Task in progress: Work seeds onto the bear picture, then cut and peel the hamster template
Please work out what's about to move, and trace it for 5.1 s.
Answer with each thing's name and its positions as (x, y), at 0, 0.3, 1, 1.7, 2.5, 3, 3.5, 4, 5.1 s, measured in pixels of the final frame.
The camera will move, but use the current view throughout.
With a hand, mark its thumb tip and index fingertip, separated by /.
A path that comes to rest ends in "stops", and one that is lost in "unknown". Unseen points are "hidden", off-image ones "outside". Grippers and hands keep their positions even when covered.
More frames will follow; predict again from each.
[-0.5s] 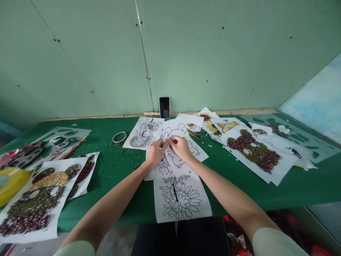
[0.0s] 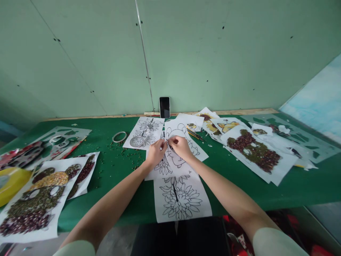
hamster line-drawing sheet: (184, 147) (184, 147) (177, 148) (177, 152) (172, 145) (171, 144) (172, 143) (171, 144) (174, 150)
left hand: (166, 143)/(164, 147) (166, 144)/(165, 149) (164, 141)/(160, 147) (166, 141)/(156, 147) (158, 136)/(150, 145) (155, 137)/(151, 145) (155, 137)/(150, 145) (155, 136)/(150, 144) (145, 135)/(149, 136)
right hand: (169, 141)/(170, 144) (170, 142)/(170, 144) (172, 140)/(172, 143) (171, 140)/(171, 143) (187, 130)/(187, 131) unknown

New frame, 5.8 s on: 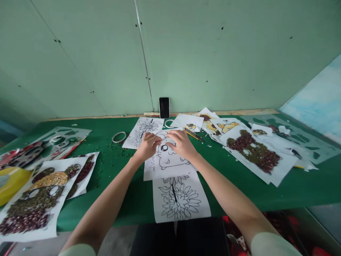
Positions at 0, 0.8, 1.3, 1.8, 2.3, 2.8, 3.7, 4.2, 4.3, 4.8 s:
left hand: (158, 140)/(161, 143) (160, 140)/(162, 143) (162, 140)/(163, 141) (162, 141)/(164, 143) (162, 142)/(164, 143) (161, 141)/(164, 143) (157, 138)/(159, 141) (156, 138)/(157, 138) (154, 137)/(156, 137) (150, 136)/(152, 136)
right hand: (167, 143)/(164, 137) (169, 140)/(168, 142) (164, 139)/(168, 141) (166, 138)/(172, 142) (165, 139)/(172, 143) (165, 140)/(172, 145) (175, 133)/(172, 130) (169, 139)/(170, 139) (169, 140)/(169, 138) (171, 137)/(172, 137)

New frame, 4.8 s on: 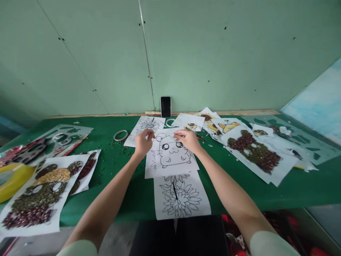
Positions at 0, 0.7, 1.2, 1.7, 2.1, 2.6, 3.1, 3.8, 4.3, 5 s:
hamster line-drawing sheet: (173, 151) (173, 151) (172, 152) (175, 154) (174, 156) (175, 156) (189, 162) stops
white tape strip: hidden hidden hidden hidden hidden hidden (171, 136) (164, 146) (166, 140) (166, 140)
left hand: (151, 134)/(153, 135) (152, 135)/(154, 135) (158, 137)/(158, 137) (152, 132)/(153, 134) (152, 131)/(152, 133) (158, 139)/(163, 140) (158, 140)/(159, 141) (165, 146)/(169, 148) (166, 143)/(167, 141) (165, 140)/(164, 145)
right hand: (173, 135)/(173, 136) (195, 129)/(192, 128) (173, 134)/(169, 136) (178, 142)/(172, 138) (175, 140)/(170, 136) (177, 128)/(178, 132) (181, 130)/(183, 134) (189, 140)/(192, 142) (169, 141)/(169, 141) (167, 141)/(166, 143)

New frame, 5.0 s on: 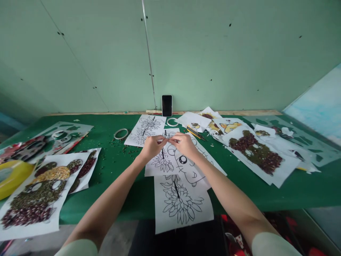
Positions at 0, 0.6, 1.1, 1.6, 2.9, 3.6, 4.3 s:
hamster line-drawing sheet: (191, 164) (191, 164) (191, 164) (191, 164) (180, 157) (175, 153) (175, 153)
white tape strip: (167, 139) (168, 139) (181, 125) (174, 132) (197, 123) (177, 131) (179, 129)
left hand: (167, 139)/(165, 144) (166, 138)/(166, 142) (157, 138)/(157, 140) (173, 143)/(174, 141) (161, 144)/(163, 137) (172, 143)/(173, 144) (170, 143)/(170, 145)
right hand: (168, 140)/(168, 142) (170, 140)/(167, 146) (181, 126)/(178, 122) (173, 134)/(170, 123) (199, 122)/(201, 109) (178, 131)/(180, 117) (181, 128)/(185, 117)

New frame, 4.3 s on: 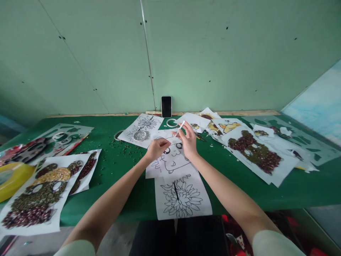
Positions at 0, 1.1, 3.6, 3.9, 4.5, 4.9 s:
white tape strip: (178, 130) (178, 134) (169, 139) stops
left hand: (170, 143)/(169, 146) (166, 141)/(166, 144) (159, 145)/(157, 148) stops
right hand: (180, 129)/(184, 118) (186, 126)/(190, 121) (179, 136)/(178, 136) stops

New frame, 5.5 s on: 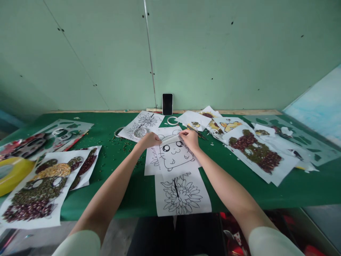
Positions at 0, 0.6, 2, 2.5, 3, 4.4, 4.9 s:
left hand: (161, 144)/(157, 146) (162, 145)/(156, 146) (162, 143)/(156, 144) (163, 142)/(169, 138) (163, 144)/(170, 140) stops

